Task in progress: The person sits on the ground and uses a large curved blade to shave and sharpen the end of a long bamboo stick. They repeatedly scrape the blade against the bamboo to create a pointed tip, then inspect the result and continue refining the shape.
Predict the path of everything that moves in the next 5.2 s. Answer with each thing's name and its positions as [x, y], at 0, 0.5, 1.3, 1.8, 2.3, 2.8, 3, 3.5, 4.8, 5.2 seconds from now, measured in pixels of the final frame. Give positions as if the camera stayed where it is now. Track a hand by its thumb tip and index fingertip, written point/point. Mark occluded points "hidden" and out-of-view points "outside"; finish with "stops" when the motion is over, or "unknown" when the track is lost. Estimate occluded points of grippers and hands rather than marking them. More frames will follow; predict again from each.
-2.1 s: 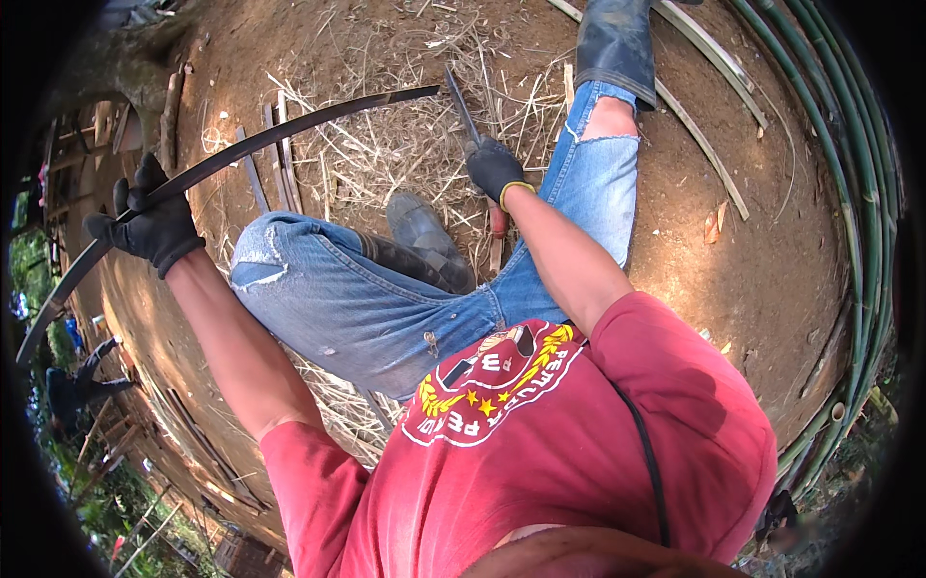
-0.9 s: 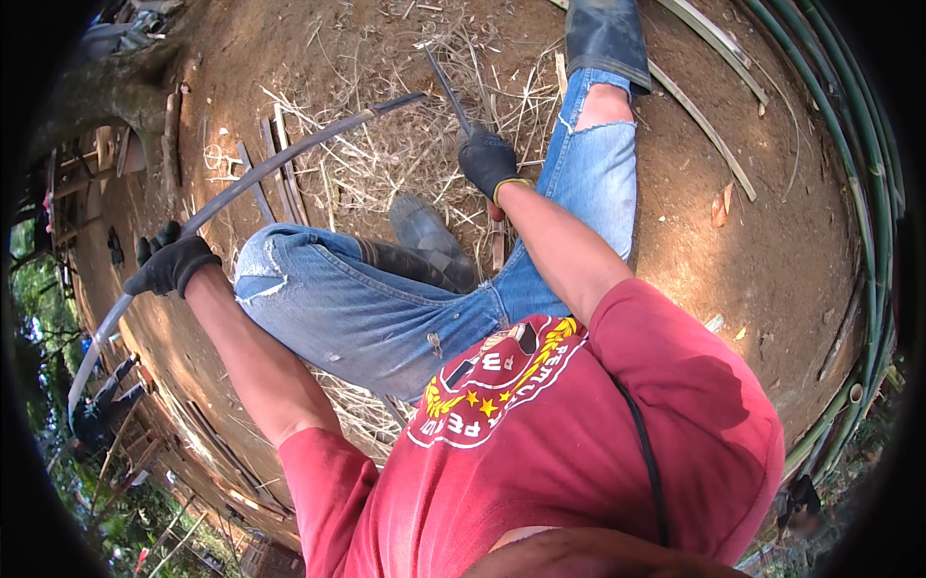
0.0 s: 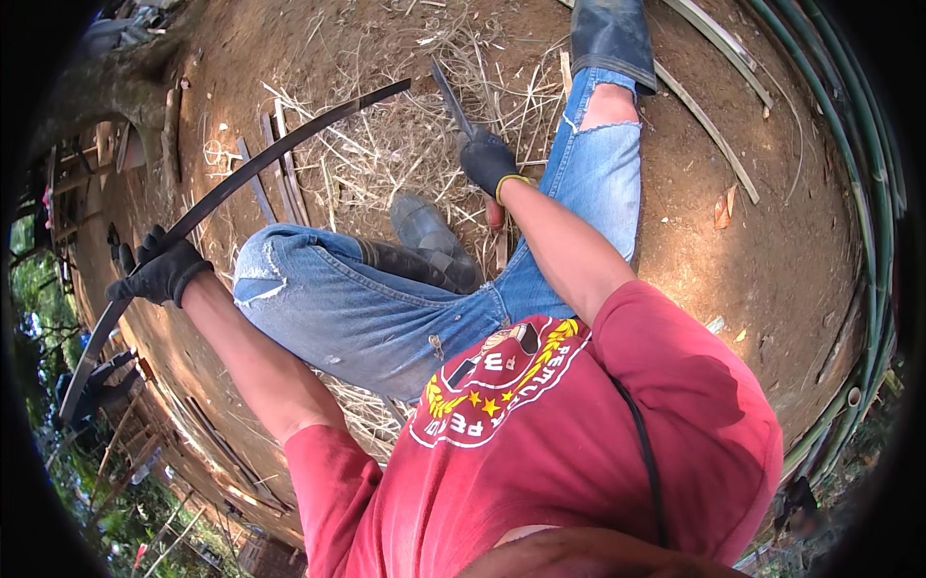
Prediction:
long dark-skinned bamboo strip: [217, 195] [224, 196] [238, 203] [243, 191] [235, 212] [230, 208] [229, 212] [221, 215] [308, 305] [363, 240]
machete with reddish wooden handle: [466, 127] [444, 106] [447, 105] [456, 125] [457, 113] [458, 101] [463, 97] [459, 107] [460, 122] [448, 124]
left hand: [113, 295]/[128, 240] [132, 255]/[148, 240] [147, 277]/[159, 257] [151, 274]/[161, 255] [149, 306]/[153, 265] [133, 310]/[143, 248] [131, 298]/[147, 238] [127, 286]/[134, 248] [265, 317]/[274, 308] [310, 262]/[316, 263]
right hand: [464, 135]/[475, 135] [447, 111]/[454, 110] [445, 114]/[457, 115] [446, 128]/[456, 124] [454, 115]/[466, 114] [455, 109]/[469, 102] [460, 107]/[473, 101] [457, 114]/[468, 115] [454, 135]/[463, 116] [460, 138]/[465, 129]

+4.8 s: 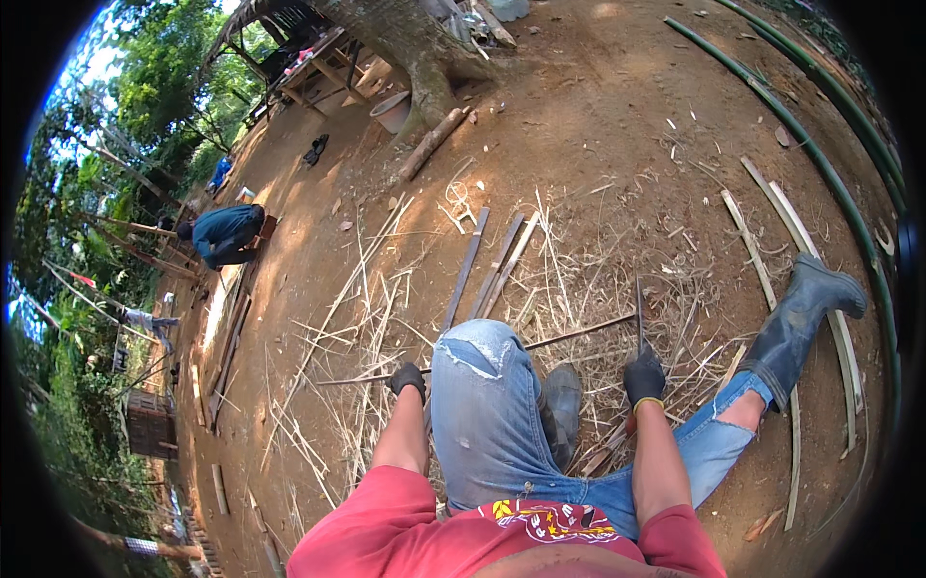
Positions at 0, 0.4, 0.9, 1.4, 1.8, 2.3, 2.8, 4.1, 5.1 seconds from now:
long dark-skinned bamboo strip: [428, 370] [512, 370] [530, 357] [531, 361] [530, 362] [537, 361] [555, 328] [564, 317] [571, 319]
machete with reddish wooden handle: [641, 344] [633, 339] [650, 329] [650, 316] [648, 304] [661, 348] [693, 295] [676, 257] [694, 303]
left hand: [392, 345]/[403, 346] [466, 349]/[467, 353] [527, 367]/[520, 364] [528, 366]/[522, 363] [528, 367]/[523, 363] [534, 363]/[530, 360] [555, 330]/[549, 329] [570, 322]/[563, 322] [572, 320]/[561, 316]
right hand: [631, 351]/[645, 340] [634, 357]/[640, 351] [640, 336]/[648, 336] [646, 321]/[654, 319] [646, 308]/[654, 310] [658, 351]/[666, 351] [685, 303]/[694, 295] [678, 275]/[676, 246] [690, 309]/[698, 291]

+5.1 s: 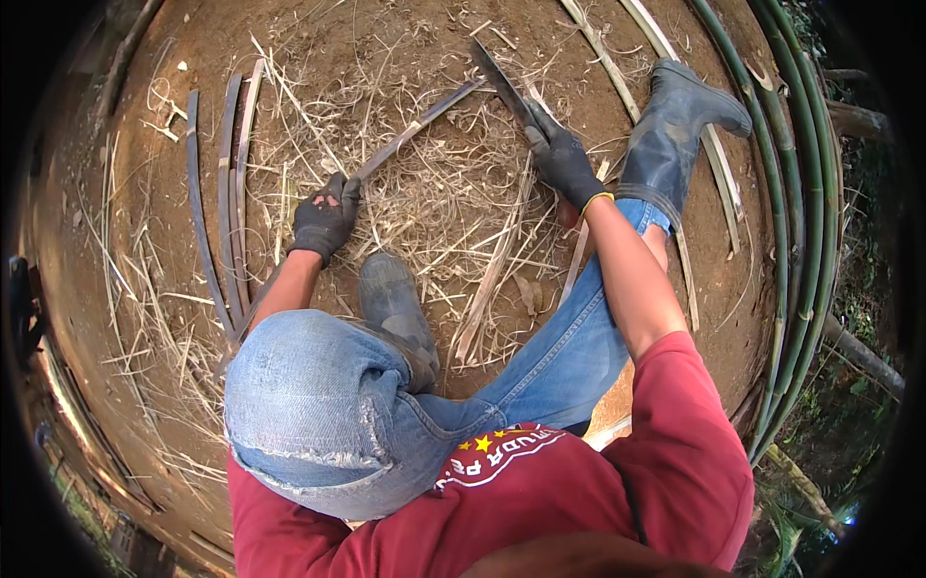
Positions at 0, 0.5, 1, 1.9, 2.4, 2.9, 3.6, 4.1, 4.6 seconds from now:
machete with reddish wooden handle: [530, 121] [516, 115] [513, 93] [521, 115] [520, 104] [529, 100] [531, 137] [517, 111] [552, 127]
right hand: [528, 130]/[532, 105] [516, 126]/[519, 97] [516, 126]/[514, 90] [518, 132]/[522, 107] [518, 130]/[525, 98] [524, 136]/[528, 107] [522, 134]/[527, 107] [522, 133]/[529, 105] [545, 136]/[558, 113]

